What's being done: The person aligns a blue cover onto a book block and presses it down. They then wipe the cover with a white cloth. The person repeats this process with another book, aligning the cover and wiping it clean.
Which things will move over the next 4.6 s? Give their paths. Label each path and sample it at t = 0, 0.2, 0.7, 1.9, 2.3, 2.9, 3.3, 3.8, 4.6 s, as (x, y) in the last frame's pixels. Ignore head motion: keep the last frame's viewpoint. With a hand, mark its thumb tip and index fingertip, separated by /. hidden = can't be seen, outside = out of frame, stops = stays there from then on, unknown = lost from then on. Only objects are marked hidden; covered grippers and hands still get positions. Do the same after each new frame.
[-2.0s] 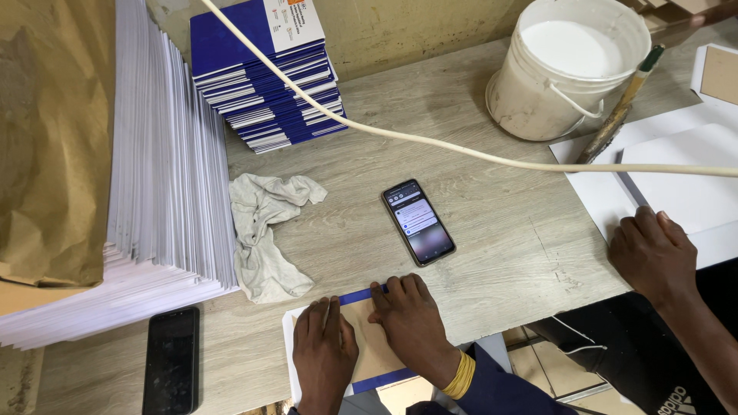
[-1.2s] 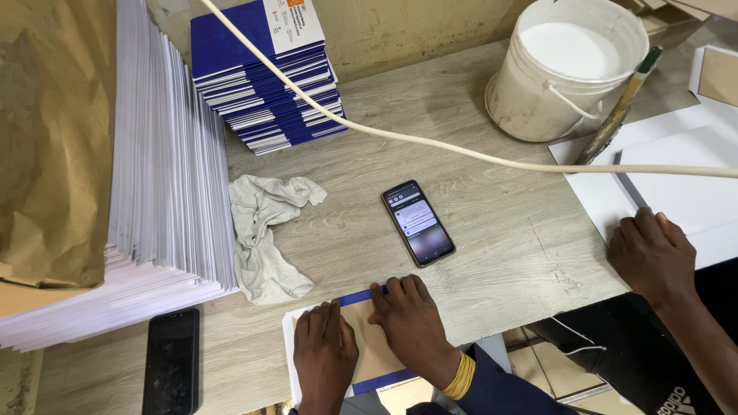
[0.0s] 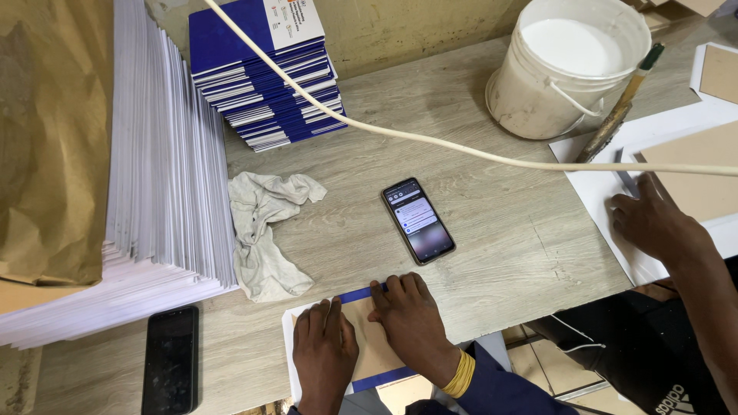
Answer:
cardboard book cover with blue and white edges: (359, 339) (359, 339) (359, 339) (359, 364) (359, 360) (365, 349) (366, 353) (366, 349) (359, 352)
smartphone with lit screen: (417, 220) (417, 220) (417, 220) (417, 220) (417, 220) (417, 220) (417, 220) (423, 222) (481, 203)
right hand: (370, 313)/(374, 281) (370, 312)/(375, 281) (370, 312)/(375, 281) (374, 336)/(378, 305) (383, 315)/(375, 326) (379, 282)/(366, 283) (379, 274)/(378, 277) (378, 252)/(373, 222) (387, 277)/(372, 274)

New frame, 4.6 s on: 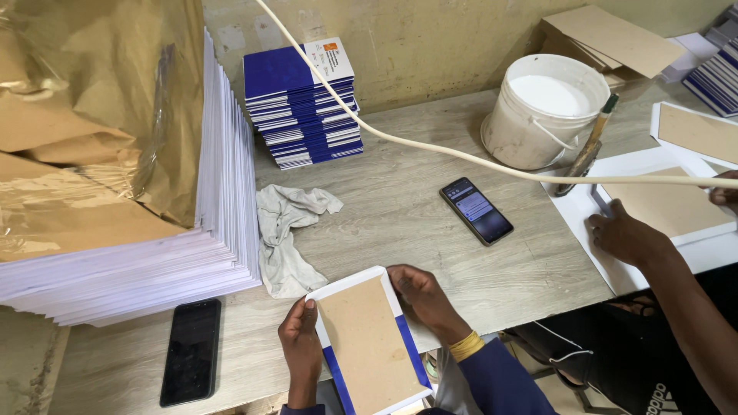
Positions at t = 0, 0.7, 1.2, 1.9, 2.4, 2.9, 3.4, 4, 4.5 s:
cardboard book cover with blue and white edges: (368, 342) (375, 346) (369, 347) (368, 348) (378, 347) (376, 348) (375, 357) (368, 337) (365, 340)
left hand: (312, 301)/(322, 295) (319, 308)/(320, 297) (312, 306)/(312, 296) (314, 307)/(316, 297) (315, 305)/(316, 311) (316, 309)/(321, 308) (325, 305)/(336, 315) (324, 280)/(324, 279) (320, 285)/(324, 282)
right hand: (396, 272)/(382, 272) (383, 275)/(381, 268) (389, 272)/(379, 274) (383, 277)/(386, 285) (387, 274)/(394, 289) (389, 275)/(392, 286) (390, 288)/(391, 295) (377, 267)/(375, 264) (349, 298)/(361, 273)

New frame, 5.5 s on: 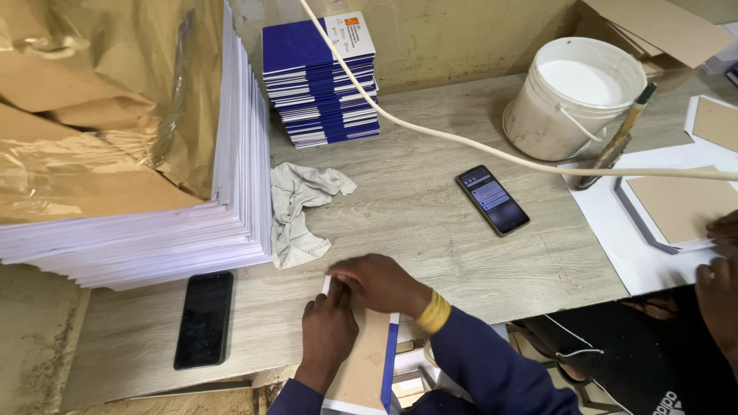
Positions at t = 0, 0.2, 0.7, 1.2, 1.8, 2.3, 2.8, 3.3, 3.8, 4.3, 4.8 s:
cardboard book cover with blue and white edges: (359, 348) (357, 350) (357, 348) (357, 347) (355, 352) (349, 351) (356, 359) (379, 329) (378, 331) (373, 332) (378, 336)
white cloth: (299, 210) (299, 211) (346, 234) (346, 234) (324, 228) (317, 218) stops
left hand: (339, 309)/(347, 286) (340, 312)/(347, 286) (347, 311)/(350, 279) (345, 309)/(352, 283) (346, 313)/(353, 292) (382, 379)/(390, 384) unknown
right hand: (350, 281)/(341, 282) (324, 262)/(302, 261) (400, 285)/(399, 292) (410, 286)/(401, 294) (345, 279)/(342, 280) (333, 332)/(322, 310) (370, 341)/(355, 305) (393, 280)/(390, 289) (394, 270)/(402, 288) (393, 273)/(409, 292) (396, 272)/(387, 264)

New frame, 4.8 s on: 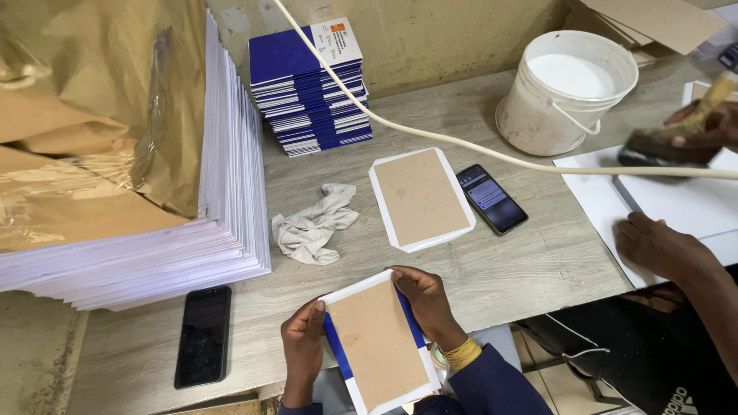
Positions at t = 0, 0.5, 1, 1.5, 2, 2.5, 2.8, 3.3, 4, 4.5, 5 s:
cardboard book cover with blue and white edges: (379, 342) (382, 343) (374, 343) (374, 345) (373, 347) (374, 345) (375, 341) (381, 343) (383, 341) (383, 341) (365, 350)
left hand: (321, 303)/(323, 321) (323, 307)/(329, 296) (316, 305)/(319, 296) (317, 307)/(320, 297) (316, 306)/(320, 297) (318, 303)/(320, 292) (320, 302)/(319, 294) (318, 309)/(325, 302) (327, 304)/(330, 296) (327, 301)/(344, 292) (311, 302)/(317, 297)
right hand: (395, 276)/(385, 269) (390, 273)/(396, 280) (394, 274)/(390, 284) (394, 277)/(388, 285) (397, 278)/(388, 286) (394, 274)/(392, 284) (396, 273)/(392, 279) (404, 273)/(399, 279) (408, 274)/(405, 285) (405, 276)/(403, 287) (376, 277)/(368, 281)

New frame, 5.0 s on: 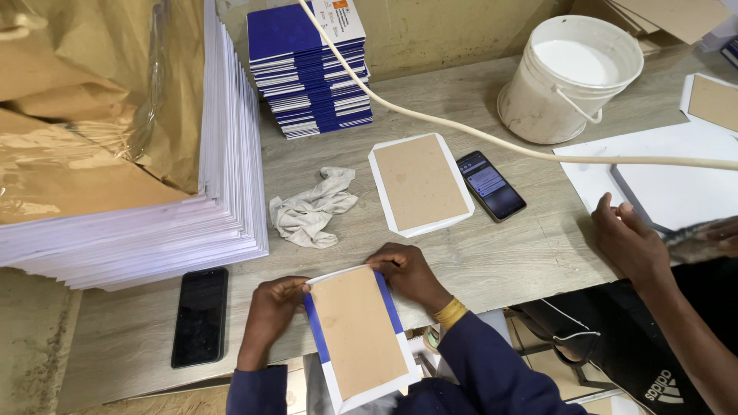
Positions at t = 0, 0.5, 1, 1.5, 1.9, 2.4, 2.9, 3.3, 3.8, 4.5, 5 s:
cardboard book cover with blue and white edges: (361, 334) (347, 319) (340, 319) (332, 335) (320, 348) (322, 347) (321, 348) (321, 347) (321, 350) (324, 355) (388, 301)
white cloth: (312, 209) (312, 209) (312, 209) (312, 209) (312, 209) (328, 226) (333, 230) (342, 236) (315, 228) (305, 228) (305, 228)
left hand: (308, 287)/(314, 282) (296, 270)/(299, 265) (308, 300)/(307, 264) (322, 299)/(313, 265) (319, 309)/(322, 282) (320, 305)/(321, 283) (323, 305)/(323, 286) (322, 300)/(324, 283) (314, 308)/(322, 286) (315, 307)/(320, 296) (303, 311)/(307, 296)
right hand: (373, 262)/(365, 267) (326, 281)/(338, 255) (327, 281)/(341, 269) (333, 304)/(338, 280) (338, 305)/(345, 301) (350, 283)/(349, 289) (345, 286)/(343, 293) (374, 294)/(371, 301) (324, 283)/(319, 289) (379, 343)/(381, 367) (418, 307)/(435, 326)

